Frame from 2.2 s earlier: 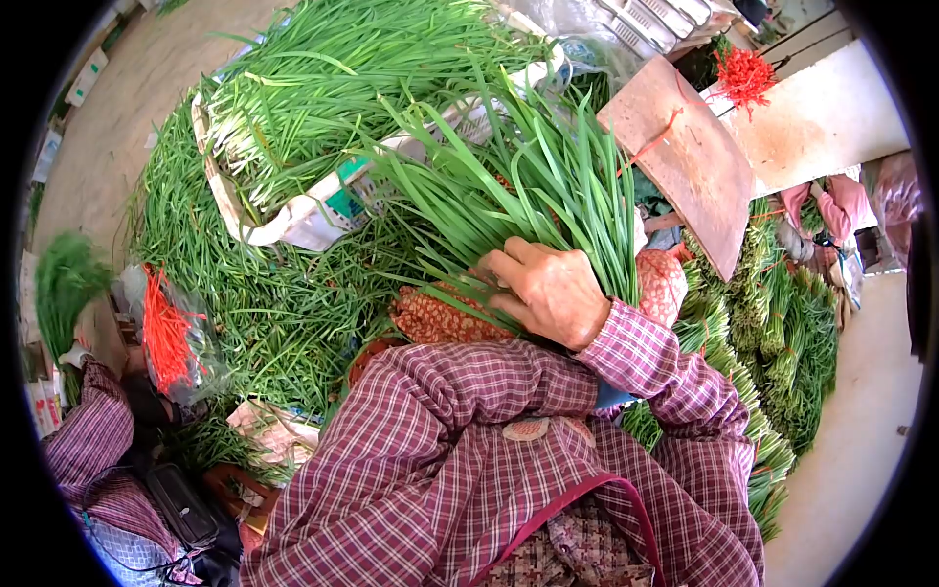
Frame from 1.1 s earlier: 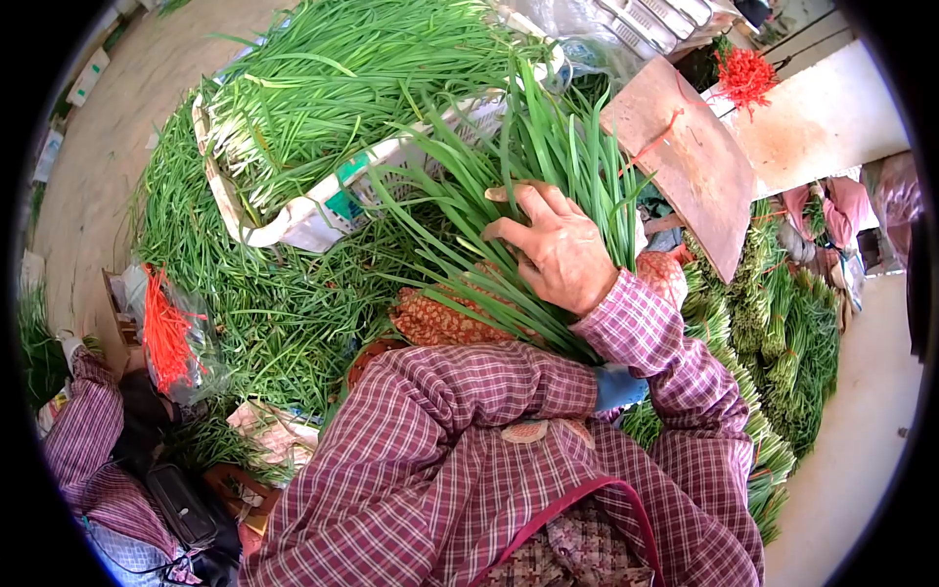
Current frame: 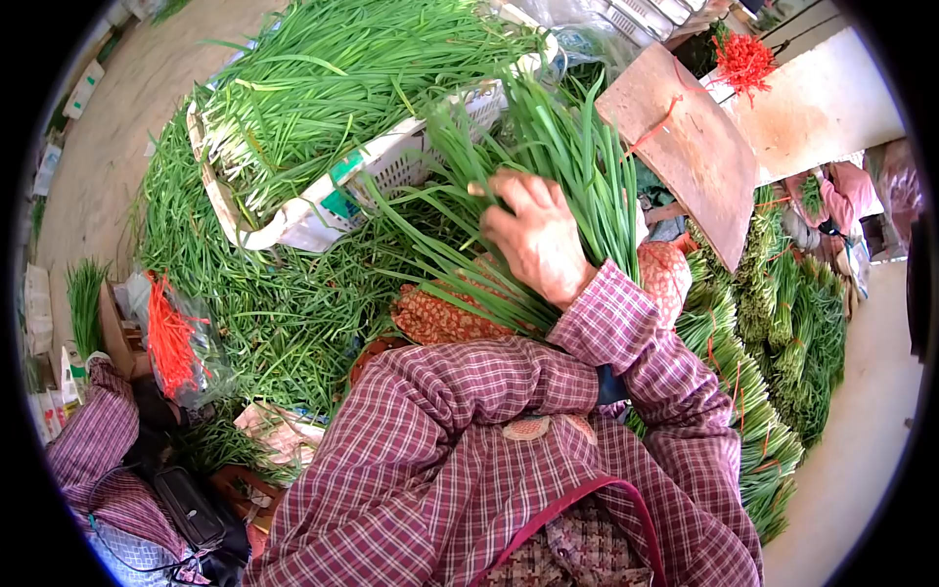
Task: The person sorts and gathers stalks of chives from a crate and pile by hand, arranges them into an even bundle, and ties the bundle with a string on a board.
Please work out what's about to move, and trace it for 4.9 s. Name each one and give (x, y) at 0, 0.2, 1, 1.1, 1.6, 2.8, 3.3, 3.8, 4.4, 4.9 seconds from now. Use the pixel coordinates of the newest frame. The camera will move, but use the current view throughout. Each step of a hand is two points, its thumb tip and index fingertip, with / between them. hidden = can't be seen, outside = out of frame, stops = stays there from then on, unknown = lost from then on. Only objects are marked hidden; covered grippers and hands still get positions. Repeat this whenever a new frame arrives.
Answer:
bunch of cleaned green chives: (540, 220) (530, 223) (545, 213) (550, 218) (536, 235) (516, 235) stops
left hand: (645, 377)/(665, 367) (643, 377)/(661, 368) (635, 385)/(651, 375) (631, 387)/(646, 377) (624, 386)/(623, 374) (608, 369)/(616, 357) (613, 386)/(618, 371) (617, 387)/(626, 373) (610, 394)/(619, 375) (610, 389)/(615, 371)
right hand: (492, 235)/(496, 229) (478, 216)/(479, 204) (483, 261)/(486, 253) (464, 241)/(468, 232) (618, 107)/(609, 99) (587, 152)/(582, 139) (591, 152)/(580, 145) (588, 163)/(576, 148) (615, 173)/(612, 164) (583, 153)/(575, 149)

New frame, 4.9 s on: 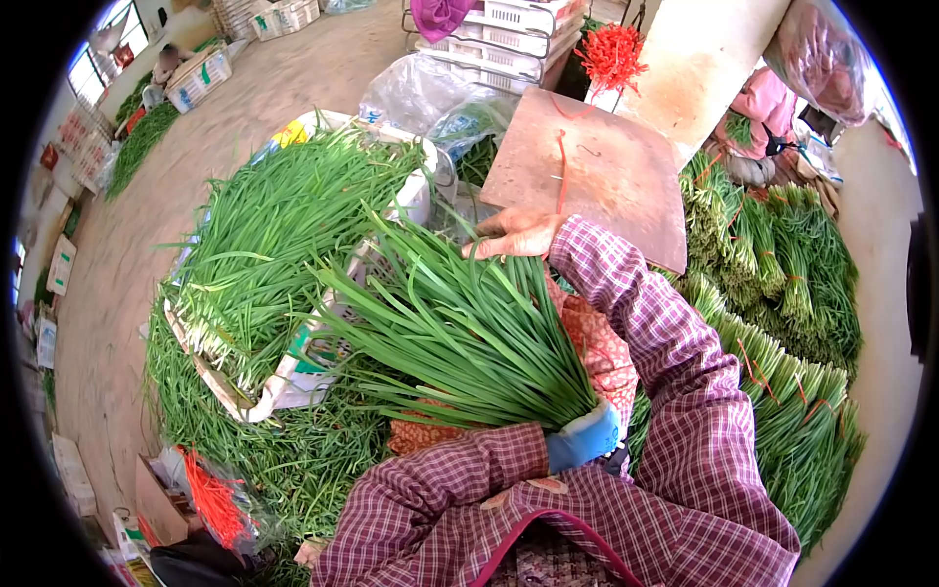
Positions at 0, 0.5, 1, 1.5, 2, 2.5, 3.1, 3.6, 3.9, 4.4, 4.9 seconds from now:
left hand: (607, 429)/(606, 411) (603, 432)/(605, 414) (599, 435)/(601, 418) (602, 441)/(609, 421) (604, 438)/(611, 418) (608, 436)/(614, 416) (610, 436)/(616, 416) (609, 433)/(617, 413) (609, 408)/(623, 400) (634, 396)/(652, 402) (637, 389)/(656, 396)
right hand: (466, 256)/(470, 247) (479, 249)/(469, 244) (473, 236)/(468, 235) (476, 194)/(473, 198) (385, 220)/(391, 199) (353, 204)/(368, 179) (380, 250)/(384, 237) (376, 298)/(389, 269) (334, 237)/(353, 231) (318, 312)/(348, 274) (294, 330)/(314, 330)

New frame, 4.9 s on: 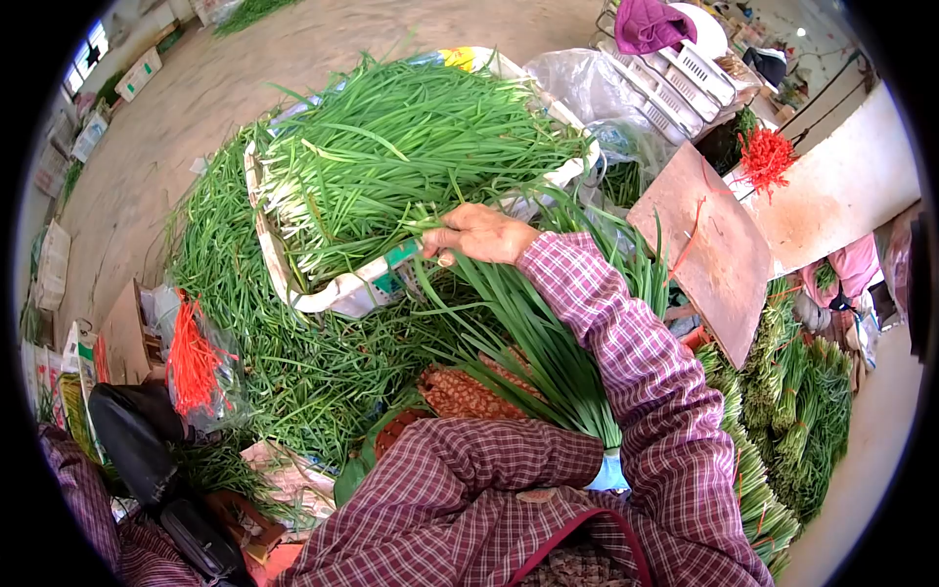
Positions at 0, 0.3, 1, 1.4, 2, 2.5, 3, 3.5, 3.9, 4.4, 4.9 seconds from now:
bunch of cleaned green chives: (534, 335) (526, 328) (645, 338) (433, 201) (408, 188) (419, 184) (423, 192) (422, 191) (422, 188) (422, 190) (423, 155)
left hand: (651, 447)/(664, 460) (649, 450)/(661, 464) (679, 321)/(693, 272) (190, 54)/(210, 34) (189, 66)/(228, 43) (197, 73)/(237, 51) (210, 78)/(247, 61) (212, 83)/(250, 65) (213, 79)/(249, 63) (212, 86)/(255, 65) (204, 71)/(240, 51)
right hand: (421, 243)/(433, 253) (460, 161)/(468, 186) (743, 110)/(705, 83) (711, 213)/(684, 232) (645, 299)/(631, 307) (666, 271)/(666, 256) (621, 256)/(619, 248) (659, 308)/(643, 302) (589, 306)/(571, 293) (655, 274)/(633, 271) (722, 295)/(716, 252)

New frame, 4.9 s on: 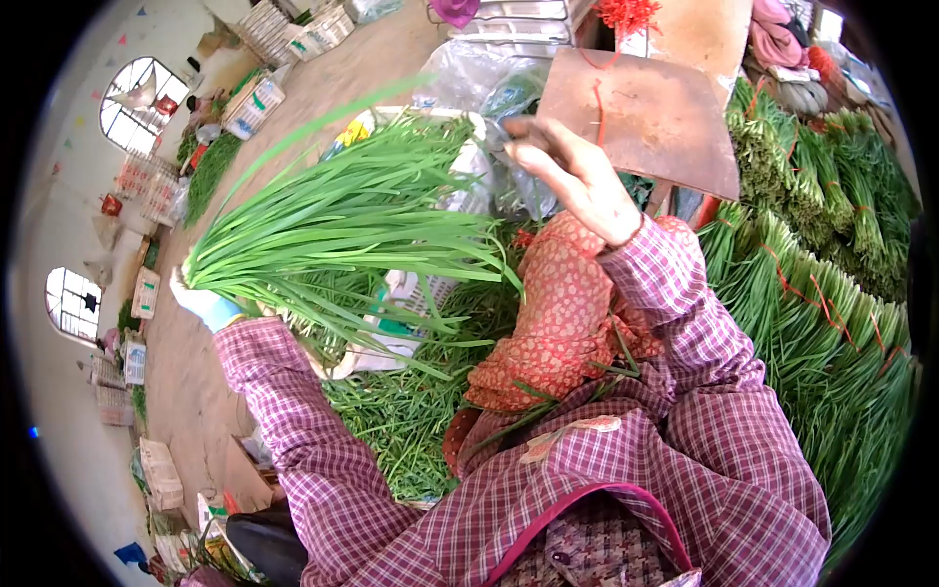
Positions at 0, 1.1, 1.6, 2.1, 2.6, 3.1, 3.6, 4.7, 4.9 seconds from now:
bunch of cleaned green chives: (340, 227) (705, 60) (648, 120) (642, 127) (641, 125) (638, 118) (639, 120) stops
left hand: (176, 270)/(188, 247) (617, 7)/(625, 4) (545, 84)/(526, 77) (623, 161)/(607, 100) (511, 104)/(507, 96) (549, 113)/(550, 108) (546, 105)/(544, 101) (534, 140)/(534, 130) (567, 120)/(567, 113)
right hand: (519, 159)/(513, 130) (713, 84)/(706, 34) (631, 145)/(623, 98) (618, 154)/(618, 100) (618, 152)/(620, 102) (619, 144)/(623, 98) stops

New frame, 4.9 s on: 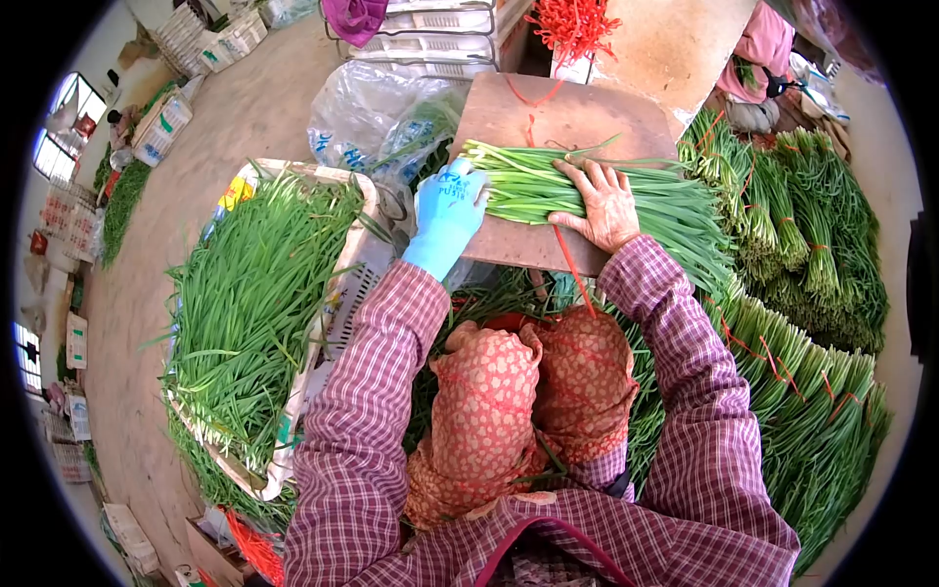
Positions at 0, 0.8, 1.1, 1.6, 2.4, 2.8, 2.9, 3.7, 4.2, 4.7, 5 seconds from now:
bunch of cleaned green chives: (587, 194) (586, 191) (587, 191) (570, 194) (610, 191) stops
bunch of untrimmed chives with yellow leaves: hidden hidden hidden hidden hidden hidden (204, 374) (202, 406) (182, 360) (182, 372) (182, 377)
left hand: (484, 194)/(483, 183) (416, 336)/(410, 321) (471, 209)/(465, 197) (425, 291)/(410, 291) (232, 469)/(221, 465) (232, 446)/(215, 449) (230, 447)/(214, 449) (189, 443)/(177, 429) (250, 434)/(213, 432) (196, 377)/(182, 358) (188, 377)/(181, 347)
right hand: (550, 219)/(560, 161) (550, 214)/(560, 158) (549, 215)/(560, 159) (535, 224)/(543, 164) (227, 377)/(214, 344) (198, 388)/(196, 371) (189, 384)/(186, 376) (207, 417)/(181, 404) (170, 371)/(151, 335) (195, 406)/(150, 350) (194, 418)/(137, 362)

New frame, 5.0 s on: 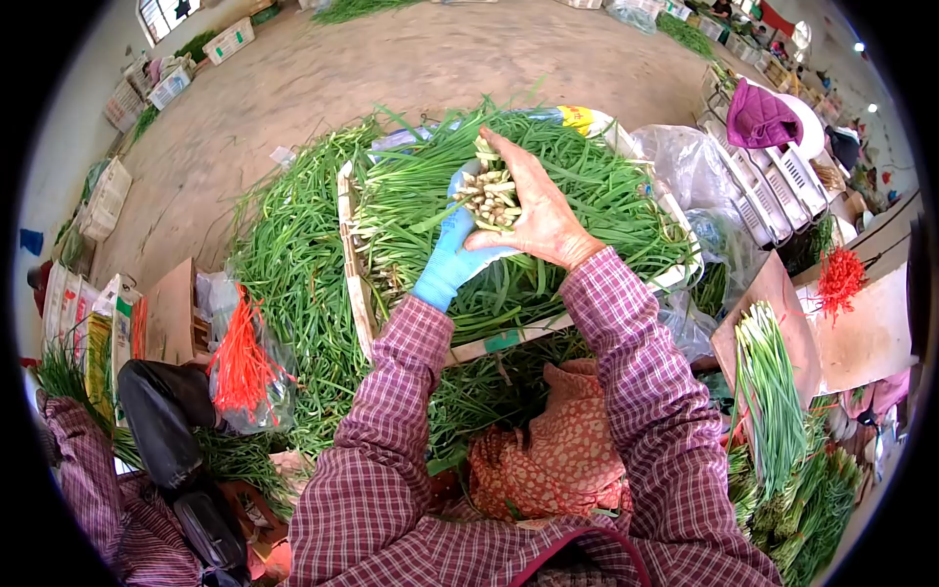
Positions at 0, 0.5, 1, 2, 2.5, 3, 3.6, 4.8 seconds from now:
bunch of untrimmed chives with yellow leaves: (496, 203) (520, 184) (575, 193) (791, 360) (691, 481) (584, 381) (553, 371) (574, 358)
left hand: (492, 208)/(496, 175) (558, 238)/(522, 179) (523, 279)/(508, 202) (486, 278)/(486, 244) (685, 452)/(704, 373) (545, 383)/(563, 370) (509, 375)/(546, 357) (551, 429)/(562, 401)
right hand: (468, 248)/(486, 133) (488, 202)/(506, 127) (568, 149)/(589, 105) (896, 319)/(896, 284) (827, 429)/(843, 348) (660, 304)/(623, 288) (540, 427)/(603, 384) (649, 375)/(659, 352)

